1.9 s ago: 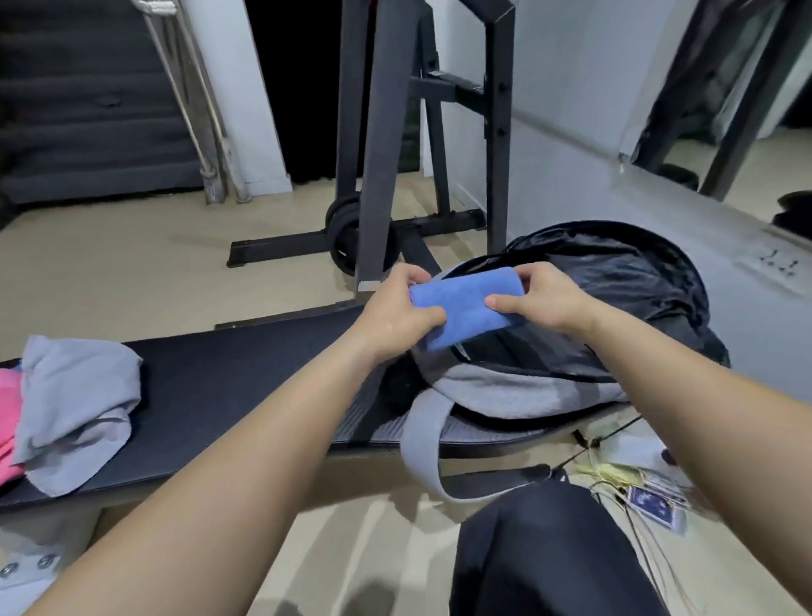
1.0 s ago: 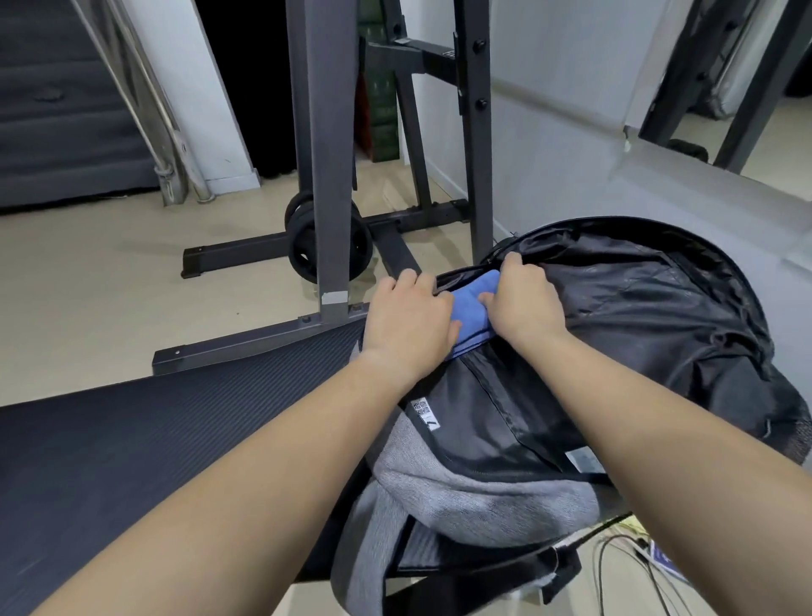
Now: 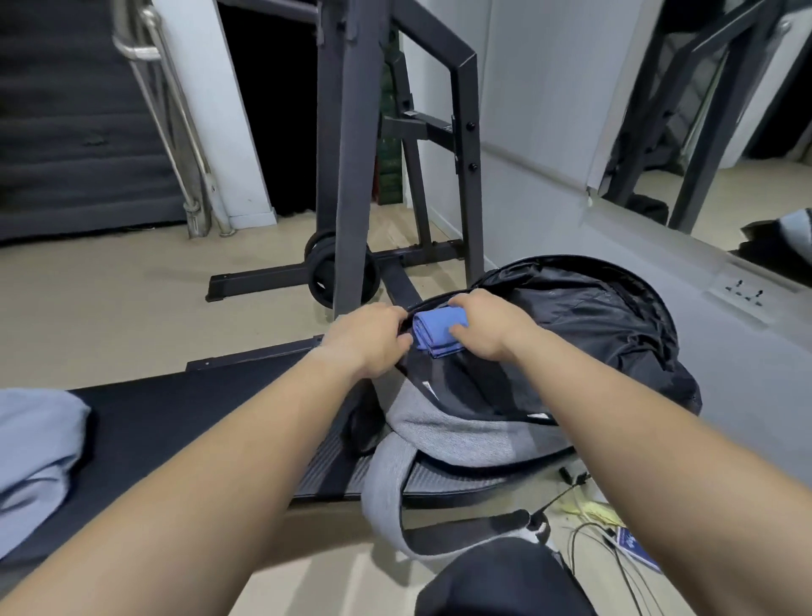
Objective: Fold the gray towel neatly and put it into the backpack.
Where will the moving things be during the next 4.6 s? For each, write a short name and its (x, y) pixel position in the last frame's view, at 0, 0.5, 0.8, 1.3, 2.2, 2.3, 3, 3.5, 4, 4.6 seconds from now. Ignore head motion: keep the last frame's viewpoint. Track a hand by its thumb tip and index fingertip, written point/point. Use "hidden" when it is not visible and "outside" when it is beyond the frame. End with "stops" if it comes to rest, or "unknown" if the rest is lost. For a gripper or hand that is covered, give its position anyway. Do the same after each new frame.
gray towel: (35, 457) (35, 457) (35, 457) (4, 464) (149, 477) (150, 476) (190, 432) (198, 432) (167, 371) (163, 356)
left hand: (407, 332)/(402, 326) (192, 404)/(190, 373) (46, 468)/(49, 439) outside (130, 417)/(134, 425) (138, 409)/(142, 421) (130, 402)/(131, 385) (157, 404)/(160, 410) (0, 336)/(9, 349) outside
right hand: (457, 325)/(451, 301) (270, 377)/(272, 340) (130, 445)/(133, 403) (4, 485)/(8, 449) (149, 455)/(166, 435) (142, 467)/(177, 435) (214, 393)/(209, 402) (228, 397)/(224, 402) (275, 239)/(278, 257) (243, 166)/(253, 184)

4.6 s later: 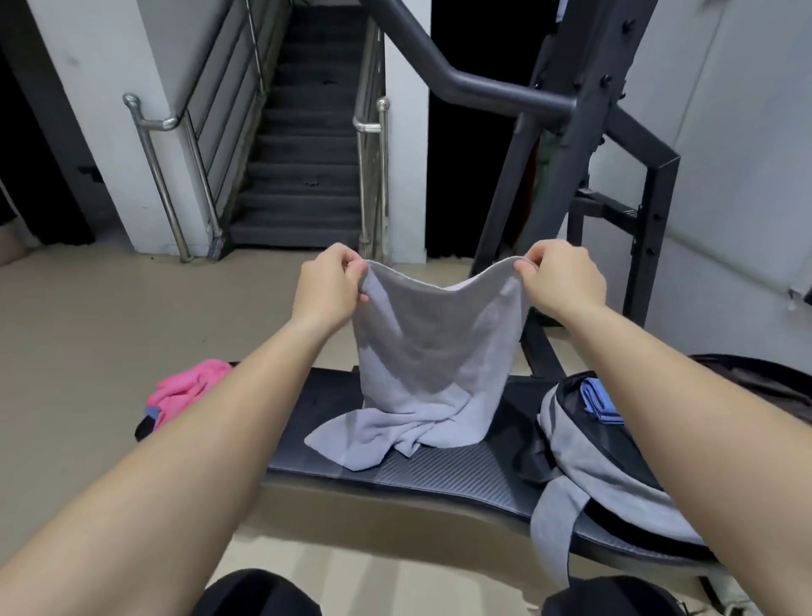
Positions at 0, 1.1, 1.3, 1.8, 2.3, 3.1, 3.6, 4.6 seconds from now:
gray towel: (429, 366) (436, 414) (438, 421) (432, 426) (438, 421) (428, 424) stops
left hand: (354, 261)/(361, 270) (404, 402)/(400, 403) (416, 407)/(416, 404) (420, 400)/(412, 418) (415, 400)/(416, 404) (408, 399)/(411, 402) (385, 399)/(384, 404) (404, 397)/(408, 401)
right hand: (523, 256)/(522, 267) (481, 365)/(476, 370) (473, 389)/(467, 370) (436, 394)/(433, 398) (461, 383)/(452, 374) (442, 393)/(436, 372) (473, 376)/(475, 381) (438, 405)/(434, 394)

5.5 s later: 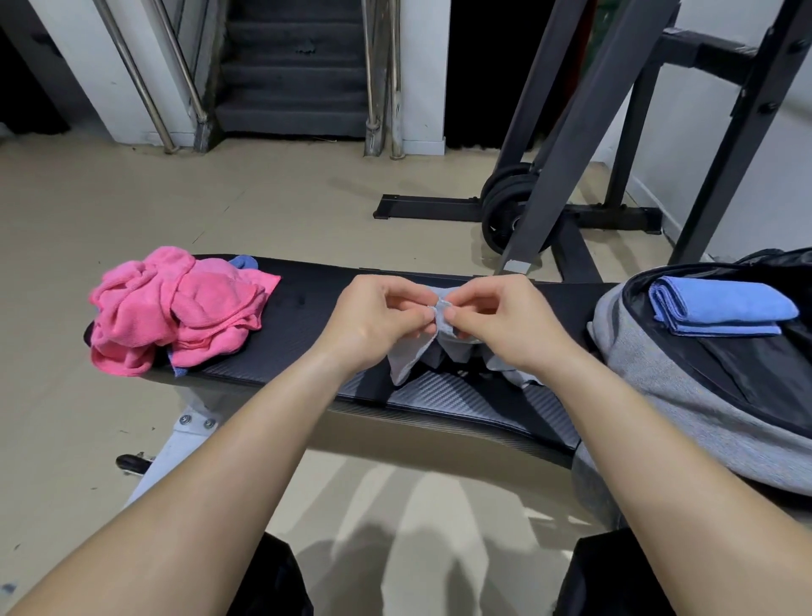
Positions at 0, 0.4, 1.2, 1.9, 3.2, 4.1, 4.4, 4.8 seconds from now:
gray towel: (440, 337) (438, 338) (476, 319) (497, 243) (459, 354) (452, 310) (453, 332) (457, 332)
left hand: (427, 318)/(433, 306) (435, 312)/(435, 311) (434, 293)/(430, 299) (360, 352)/(376, 322) (302, 180)/(296, 185) (355, 254)/(352, 255) (360, 334)/(358, 333) (363, 362)/(360, 358)
right hand: (444, 311)/(440, 311) (444, 310)/(434, 309) (465, 237)/(464, 245) (585, 14)/(571, 33) (616, 173)/(634, 196) (562, 243)/(554, 251) (547, 314)/(557, 321) (557, 342)/(548, 317)

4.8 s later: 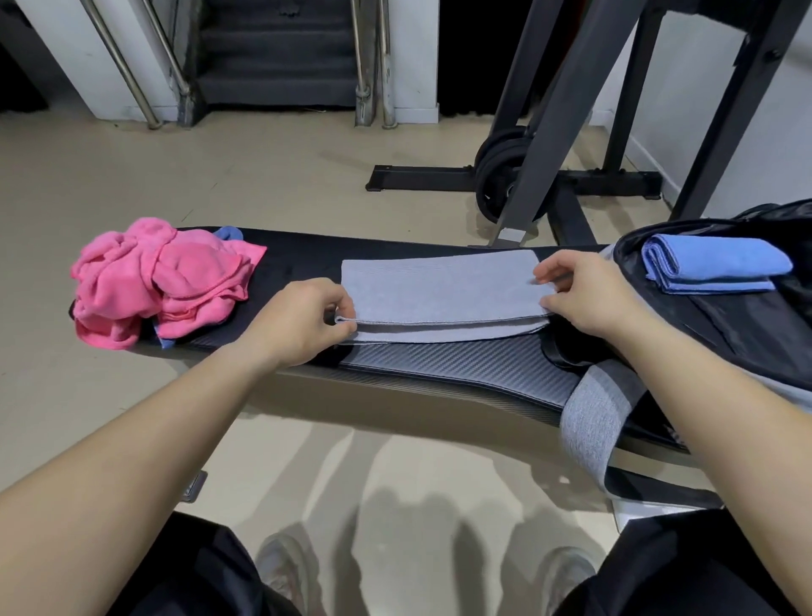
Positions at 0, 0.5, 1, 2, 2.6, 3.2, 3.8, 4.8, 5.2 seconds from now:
gray towel: (444, 296) (437, 298) (438, 301) (412, 320) (383, 299) (449, 316) (437, 312) (416, 332) (422, 338)
left hand: (350, 329)/(347, 323) (382, 298)/(369, 310) (415, 297)/(396, 262) (334, 305)/(328, 284) (328, 253)/(320, 234) (444, 275)/(444, 265) (483, 289)/(480, 288) (392, 300)/(365, 276) (406, 307)/(387, 286)
right hand: (546, 303)/(537, 279) (501, 277)/(493, 266) (455, 293)/(473, 258) (430, 344)/(422, 301) (384, 330)/(392, 286) (485, 332)/(489, 293) (495, 315)/(494, 291) (441, 316)/(465, 302) (433, 308)/(423, 266)

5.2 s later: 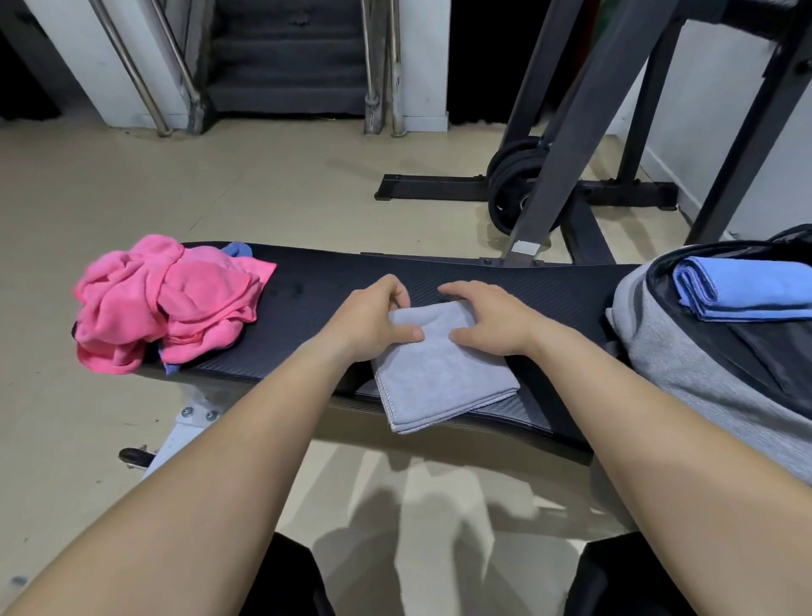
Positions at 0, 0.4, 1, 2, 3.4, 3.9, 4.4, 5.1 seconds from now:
gray towel: (440, 366) (439, 351) (446, 349) (435, 373) (450, 381) (458, 383) (773, 302) (807, 335)
left hand: (423, 332)/(404, 310) (414, 313)/(396, 307) (399, 306)/(393, 301) (407, 398)/(395, 388) (432, 338)/(420, 314) (446, 375)/(430, 359) (707, 276)/(681, 250) (759, 321)/(740, 303)
right hand: (452, 334)/(441, 287) (456, 331)/(476, 311) (489, 321)/(482, 306) (464, 340)/(471, 335) (455, 336)/(456, 307) (465, 387)/(478, 357) (795, 304)/outside outside

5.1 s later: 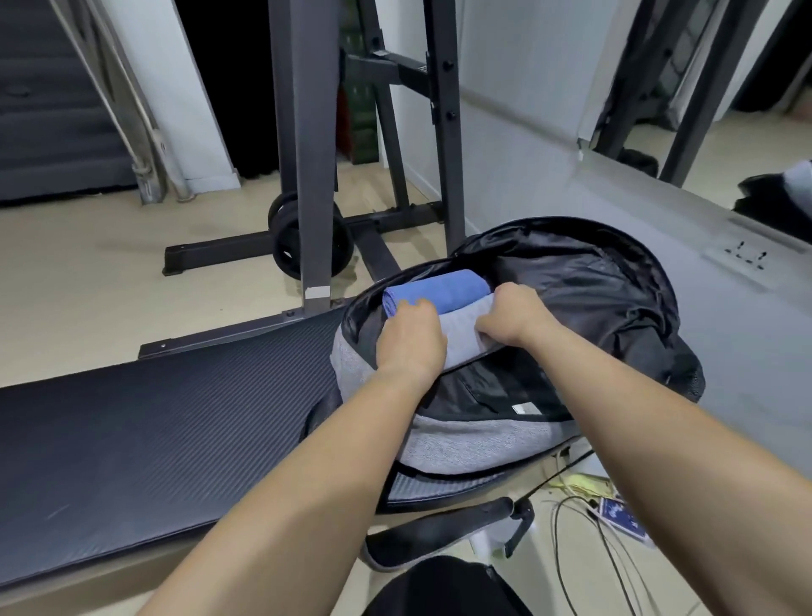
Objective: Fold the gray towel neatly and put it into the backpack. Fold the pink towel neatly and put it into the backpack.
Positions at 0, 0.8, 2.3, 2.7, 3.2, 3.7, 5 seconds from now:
gray towel: (464, 333) (450, 343) (409, 352) stops
pink towel: outside outside outside outside outside (45, 419) (146, 427)
left hand: (434, 331)/(422, 319) (432, 328)/(430, 303) outside outside outside outside (48, 490)/(44, 476)
right hand: (484, 320)/(497, 314) (465, 310)/(449, 293) outside outside outside (12, 293)/(25, 305) (115, 449)/(101, 444)

